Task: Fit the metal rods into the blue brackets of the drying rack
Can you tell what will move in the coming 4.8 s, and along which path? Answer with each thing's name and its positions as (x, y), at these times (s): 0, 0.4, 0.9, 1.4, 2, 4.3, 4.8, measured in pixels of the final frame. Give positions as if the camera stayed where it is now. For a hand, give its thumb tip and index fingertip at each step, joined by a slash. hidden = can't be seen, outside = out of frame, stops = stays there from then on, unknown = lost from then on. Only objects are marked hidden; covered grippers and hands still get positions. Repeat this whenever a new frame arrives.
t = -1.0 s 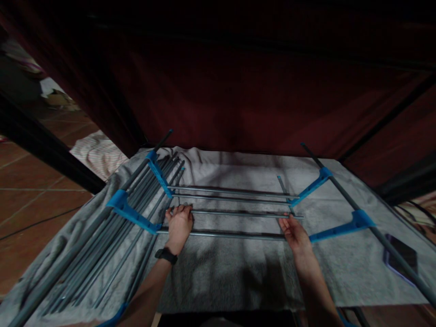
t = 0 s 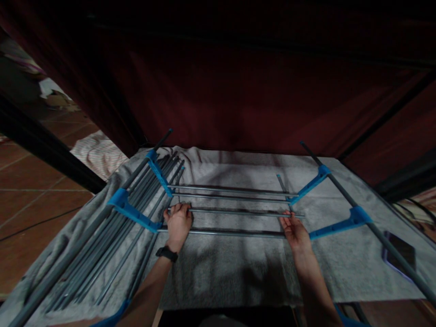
left hand: (187, 212)/(191, 209) (188, 211)/(192, 208) (187, 211)/(192, 208) (187, 211)/(191, 208) (193, 213)/(197, 211) (191, 212)/(196, 211) (182, 206)/(179, 201)

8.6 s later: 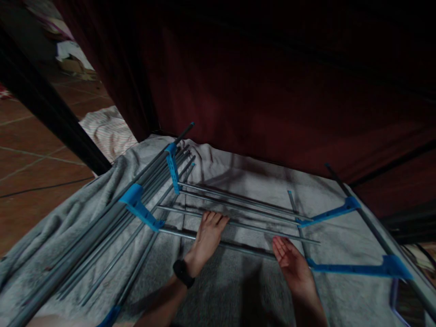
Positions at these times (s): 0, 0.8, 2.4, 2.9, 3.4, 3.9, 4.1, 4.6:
gray metal rod: (235, 223) (250, 230) (251, 228) (249, 225) (249, 225) (246, 220) (246, 219) (243, 218)
left hand: (215, 228)/(230, 220) (213, 222)/(220, 222) (212, 222)/(217, 222) (190, 213)/(194, 209) (192, 208)/(189, 202) (194, 202)/(192, 203) (194, 202)/(192, 204) (194, 201)/(196, 202)
right hand: (284, 242)/(284, 239) (302, 244)/(305, 245) (298, 240)/(303, 240) (299, 241)/(302, 239) (296, 241)/(299, 238) (288, 232)/(291, 230) stops

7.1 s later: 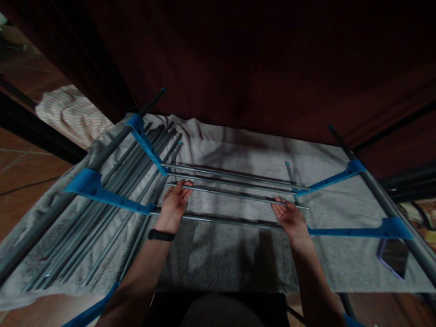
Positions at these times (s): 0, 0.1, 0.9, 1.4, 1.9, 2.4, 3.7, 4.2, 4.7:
gray metal rod: (237, 195) (237, 195) (238, 206) (240, 206) (239, 205) (236, 200) (207, 184) (199, 184) (195, 191)
left hand: (182, 183)/(182, 183) (182, 183)/(181, 182) (179, 193)/(177, 192) (181, 193)/(178, 191) (189, 192)/(187, 191) (207, 189)/(204, 188) (231, 195)/(225, 187) (217, 194)/(211, 182) (225, 210)/(210, 192)
right hand: (284, 203)/(287, 202) (285, 204)/(288, 202) (291, 217)/(294, 215) (292, 216)/(294, 215) (290, 216)/(294, 214) (291, 216)/(294, 215) (267, 212)/(270, 207) (275, 219)/(280, 215) (272, 233)/(276, 233)

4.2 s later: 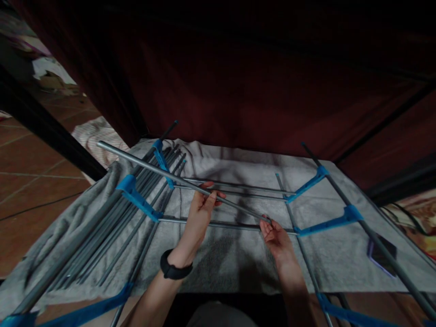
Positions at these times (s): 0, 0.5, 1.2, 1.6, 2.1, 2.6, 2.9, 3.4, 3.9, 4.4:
gray metal rod: (203, 191) (201, 193) (196, 202) (197, 206) (203, 207) (209, 197) (208, 187) (216, 185) (214, 192) (216, 197)
left hand: (218, 191)/(213, 185) (223, 199)/(212, 192) (217, 208)/(202, 197) (212, 207)/(199, 200) (228, 215)/(211, 203) (232, 212)/(220, 201) (230, 202)/(220, 193) (241, 201)/(231, 193) (223, 187)/(216, 187) (228, 199)/(222, 196)
right hand: (269, 222)/(273, 219) (266, 232)/(270, 232) (271, 244)/(270, 240) (275, 253)/(270, 245) (280, 264)/(272, 253) (264, 258)/(263, 252) (276, 242)/(271, 237) (257, 246)/(252, 236) unknown

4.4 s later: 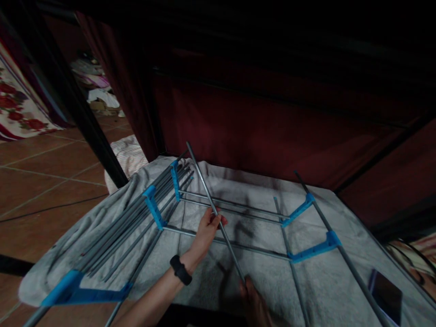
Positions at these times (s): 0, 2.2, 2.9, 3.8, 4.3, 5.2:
gray metal rod: (215, 212) (221, 212) (239, 194) (217, 238) (223, 238) (234, 251)
left hand: (224, 213)/(220, 211) (228, 212)/(227, 213) (223, 232)/(222, 226) (201, 245)/(203, 242) (196, 241)/(201, 240) (185, 235)/(191, 235)
right hand: (248, 295)/(238, 289) (241, 290)/(240, 287) (243, 266)/(239, 262) (264, 236)/(263, 231) (268, 238)/(269, 241) (273, 266)/(272, 268)

